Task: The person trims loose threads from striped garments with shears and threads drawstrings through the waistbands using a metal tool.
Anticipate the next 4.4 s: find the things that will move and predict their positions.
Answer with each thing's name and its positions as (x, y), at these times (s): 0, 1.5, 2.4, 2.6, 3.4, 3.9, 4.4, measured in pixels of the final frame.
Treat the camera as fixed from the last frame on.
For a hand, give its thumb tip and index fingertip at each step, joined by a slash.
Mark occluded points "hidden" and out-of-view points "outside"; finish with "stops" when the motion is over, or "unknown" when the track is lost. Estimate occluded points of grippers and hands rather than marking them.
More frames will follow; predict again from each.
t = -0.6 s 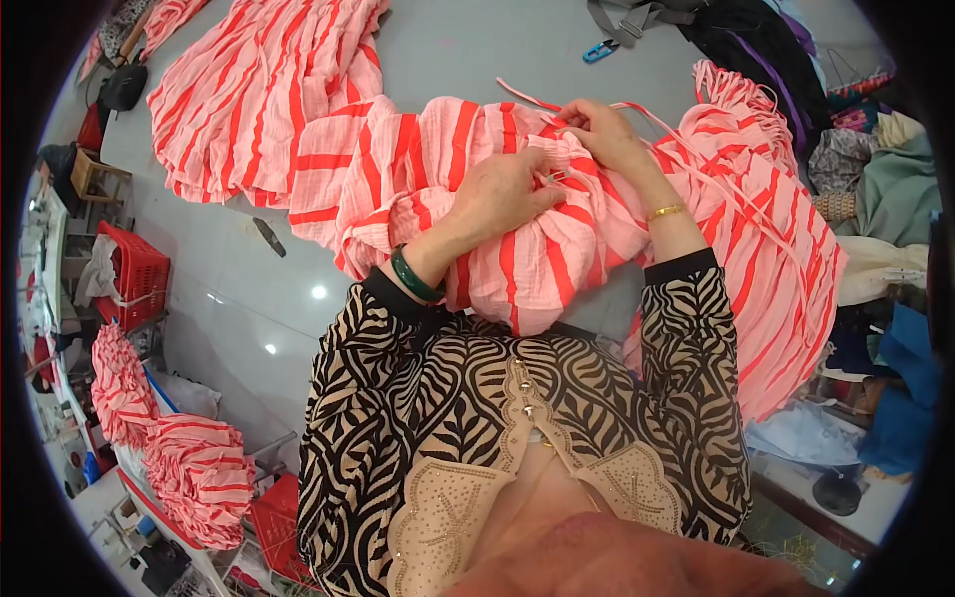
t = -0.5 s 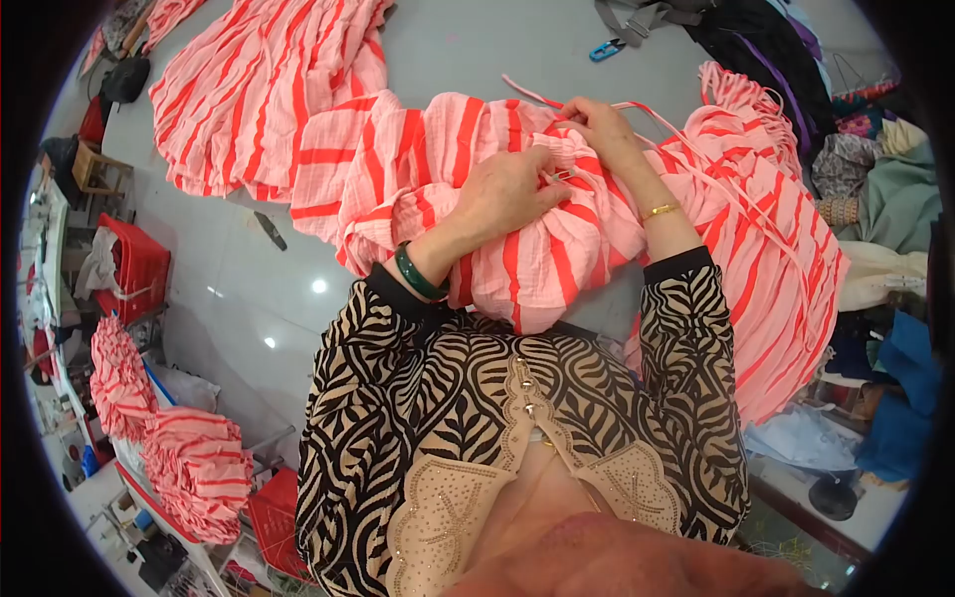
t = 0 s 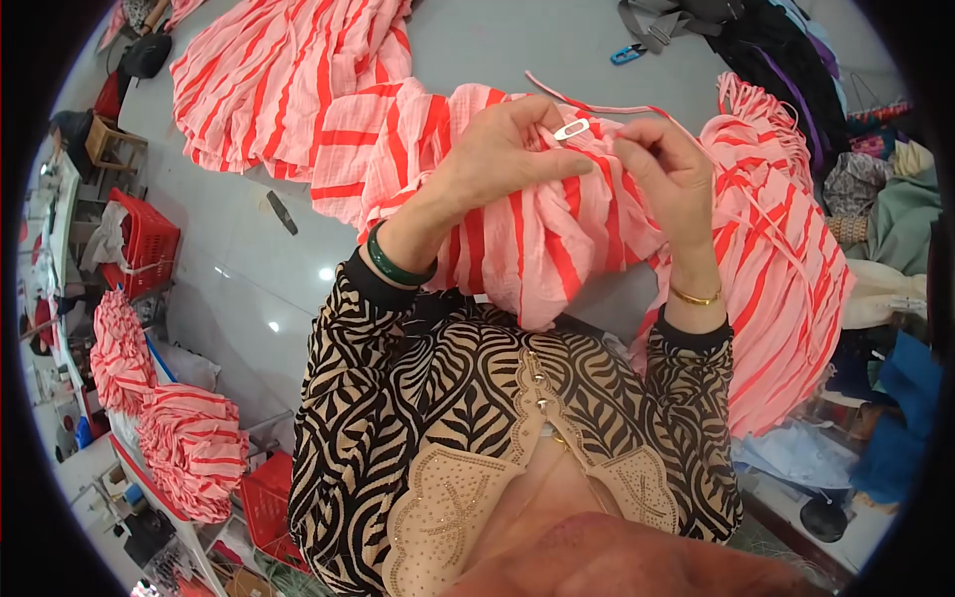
pink and red striped garment: (485, 194) (450, 200) (464, 193) (471, 198) (548, 206) (532, 213) (462, 210)
pink striped drawstring: (609, 137) hidden hidden (580, 157) (637, 234) (612, 220) (570, 261)
left hand: (582, 167)/(565, 148) (571, 208)/(571, 192) (573, 199)/(574, 189) (571, 209)/(571, 194) (531, 236)/(543, 225) (540, 224)/(541, 212) (514, 278)/(520, 259)
right hand: (620, 142)/(618, 131) (501, 135)/(500, 110) (514, 16)/(513, 31) (580, 121)/(564, 142) (644, 226)/(640, 206) (608, 330)/(622, 308) (594, 283)/(611, 260)

